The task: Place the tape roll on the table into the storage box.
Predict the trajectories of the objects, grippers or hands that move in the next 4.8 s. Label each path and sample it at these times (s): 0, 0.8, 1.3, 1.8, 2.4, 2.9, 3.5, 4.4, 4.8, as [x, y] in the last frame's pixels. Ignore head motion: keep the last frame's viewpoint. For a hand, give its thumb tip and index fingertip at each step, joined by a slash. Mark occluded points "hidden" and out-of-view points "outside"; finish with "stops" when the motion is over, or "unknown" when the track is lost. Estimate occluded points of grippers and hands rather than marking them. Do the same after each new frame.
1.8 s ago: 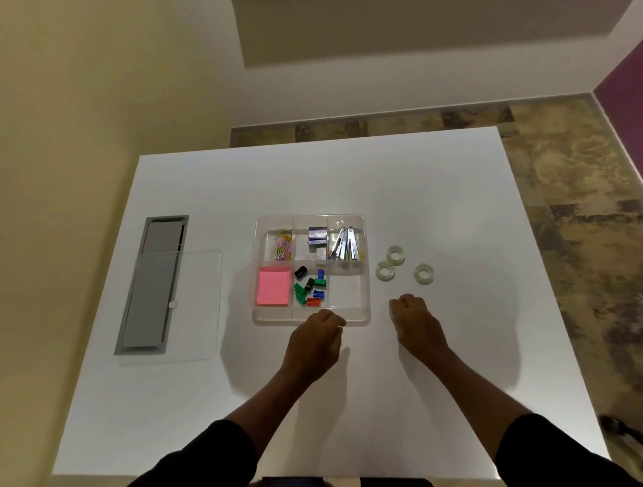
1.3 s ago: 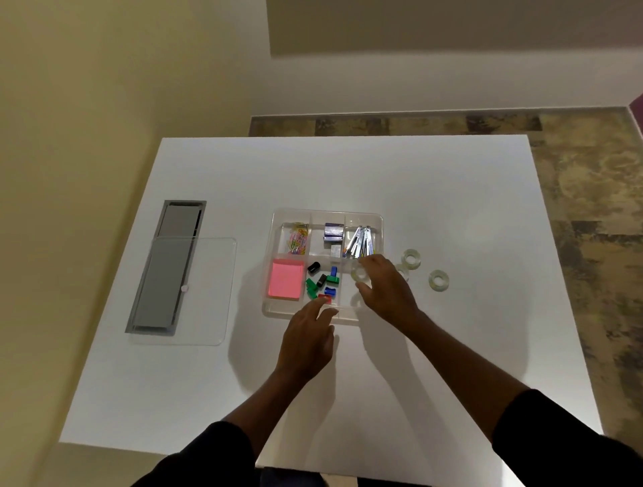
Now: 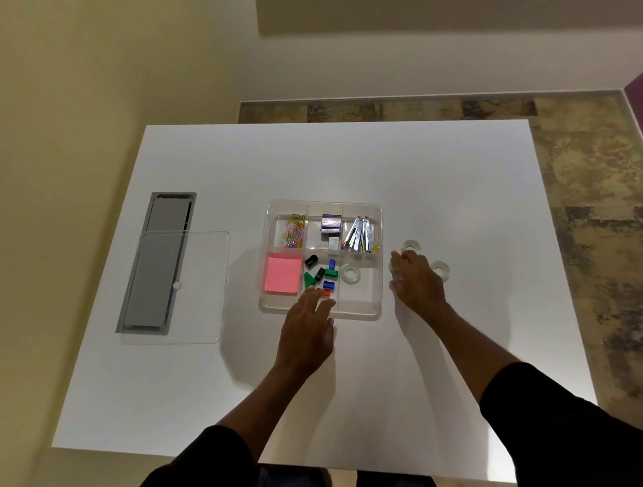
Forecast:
clear tape roll: [397, 267] [356, 290] [350, 289] stops
clear tape roll: [440, 271] [440, 271] [440, 271] [436, 270] [402, 269] [384, 279] [362, 292] stops
clear tape roll: [411, 248] [411, 248] [411, 248] [411, 248] [411, 248] [411, 248] [412, 250] [393, 266] [365, 279]
left hand: [331, 327]/[330, 305] [324, 320]/[325, 301] [316, 322]/[321, 301] [325, 317]/[332, 302] [324, 315]/[329, 299] [325, 317]/[327, 297] stops
right hand: [396, 287]/[399, 259] [357, 286]/[357, 265] [368, 281]/[361, 263] [431, 286]/[435, 264] [399, 282]/[404, 260] [363, 289]/[351, 269] [414, 269]/[417, 237] [397, 279]/[389, 259] [366, 291]/[360, 269]

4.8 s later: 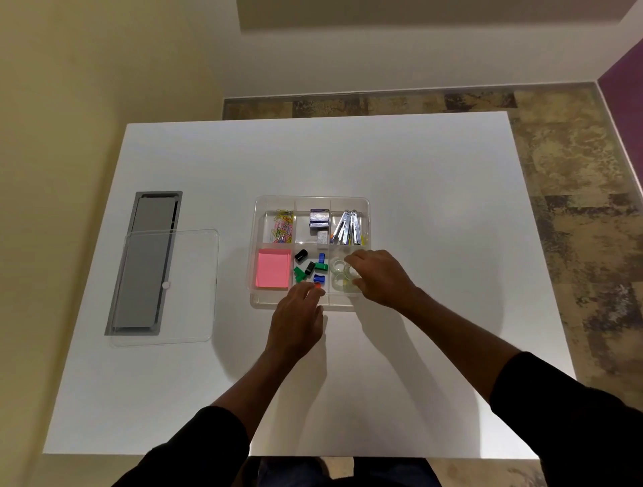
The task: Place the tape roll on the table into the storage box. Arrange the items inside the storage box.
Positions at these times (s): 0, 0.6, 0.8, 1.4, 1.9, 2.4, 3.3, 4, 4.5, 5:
clear tape roll: [355, 271] [356, 275] [356, 275] [356, 273] [354, 271] [352, 263] [354, 260] hidden hidden [354, 257]
left hand: [320, 312]/[320, 293] [313, 315]/[316, 299] [316, 310]/[319, 294] [328, 291]/[328, 279] [328, 288]/[328, 277] [341, 288]/[330, 269] [346, 289]/[328, 276] [346, 299]/[334, 280] [346, 301]/[331, 289] [349, 300]/[333, 272]
right hand: [355, 283]/[349, 261] [376, 278]/[369, 264] [379, 281]/[375, 267] [360, 276]/[360, 272] [359, 268]/[361, 265] [354, 255]/[360, 253] [354, 257]/[360, 248] [344, 279]/[342, 265] [347, 277]/[338, 256] [355, 274]/[358, 271]

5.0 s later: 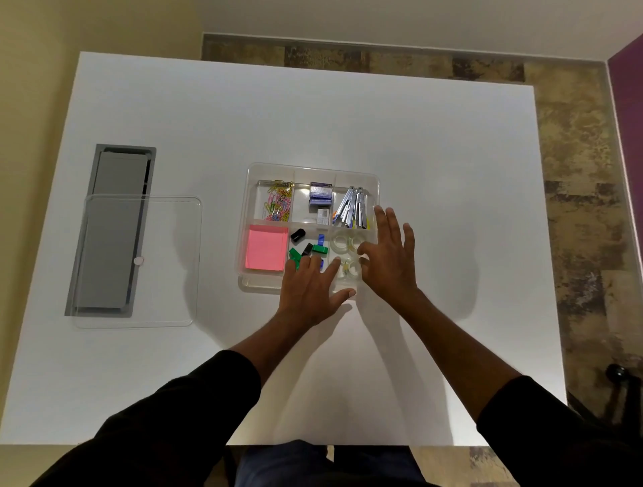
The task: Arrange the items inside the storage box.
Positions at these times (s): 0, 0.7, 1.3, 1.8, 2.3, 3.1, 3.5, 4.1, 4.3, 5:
left hand: [352, 290]/[334, 257] [342, 299]/[327, 261] [316, 295]/[313, 282] [309, 290]/[314, 280] [323, 286]/[314, 278] [323, 281]/[313, 253] [324, 282]/[313, 254] [313, 274]/[307, 250] [299, 279]/[292, 254] [140, 296]/[109, 284]
right hand: [359, 261]/[362, 258] [353, 260]/[361, 266] [363, 263]/[359, 257] [355, 269]/[356, 275] [369, 252]/[369, 254] [350, 247]/[350, 242] [357, 247]/[358, 246] [368, 251]/[359, 237] [367, 255]/[359, 242] [193, 301]/[189, 278]

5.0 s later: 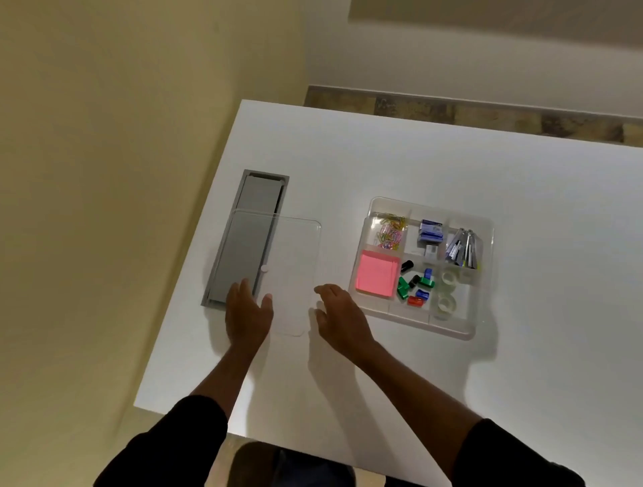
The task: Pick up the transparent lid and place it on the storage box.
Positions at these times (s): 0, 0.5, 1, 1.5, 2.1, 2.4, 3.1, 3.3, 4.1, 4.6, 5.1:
transparent plastic lid: [264, 269] [263, 269] [261, 265] [278, 202] [403, 200] [424, 211] [436, 245] [432, 247] [422, 252] stops
left hand: [269, 298]/[244, 284] [233, 295]/[215, 279] [240, 287]/[227, 279] [293, 224]/[288, 210] [360, 213]/[365, 204] [390, 230]/[387, 219] [362, 260]/[357, 255] [363, 263]/[355, 257] [356, 277]/[349, 267] [352, 284]/[352, 282] [352, 285]/[351, 283]
right hand: [319, 310]/[317, 290] [299, 304]/[309, 297] [297, 288]/[300, 281] [284, 265]/[289, 248] [476, 241]/[500, 221] [515, 255]/[511, 255] [504, 262]/[503, 260] [497, 262]/[506, 270] [489, 261]/[490, 271] [480, 284]/[485, 287] [474, 318]/[479, 314]

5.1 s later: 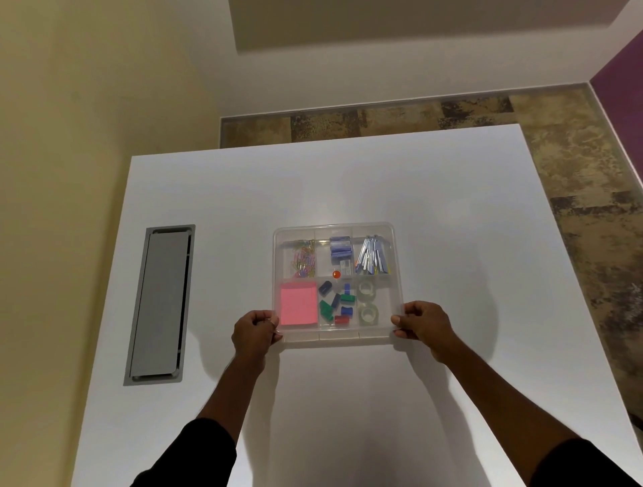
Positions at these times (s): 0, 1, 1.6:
left hand: [274, 322]/[273, 320] [321, 265]/[289, 230] [316, 298]/[283, 265]
right hand: [393, 322]/[399, 316] [350, 262]/[372, 223] [349, 304]/[385, 263]

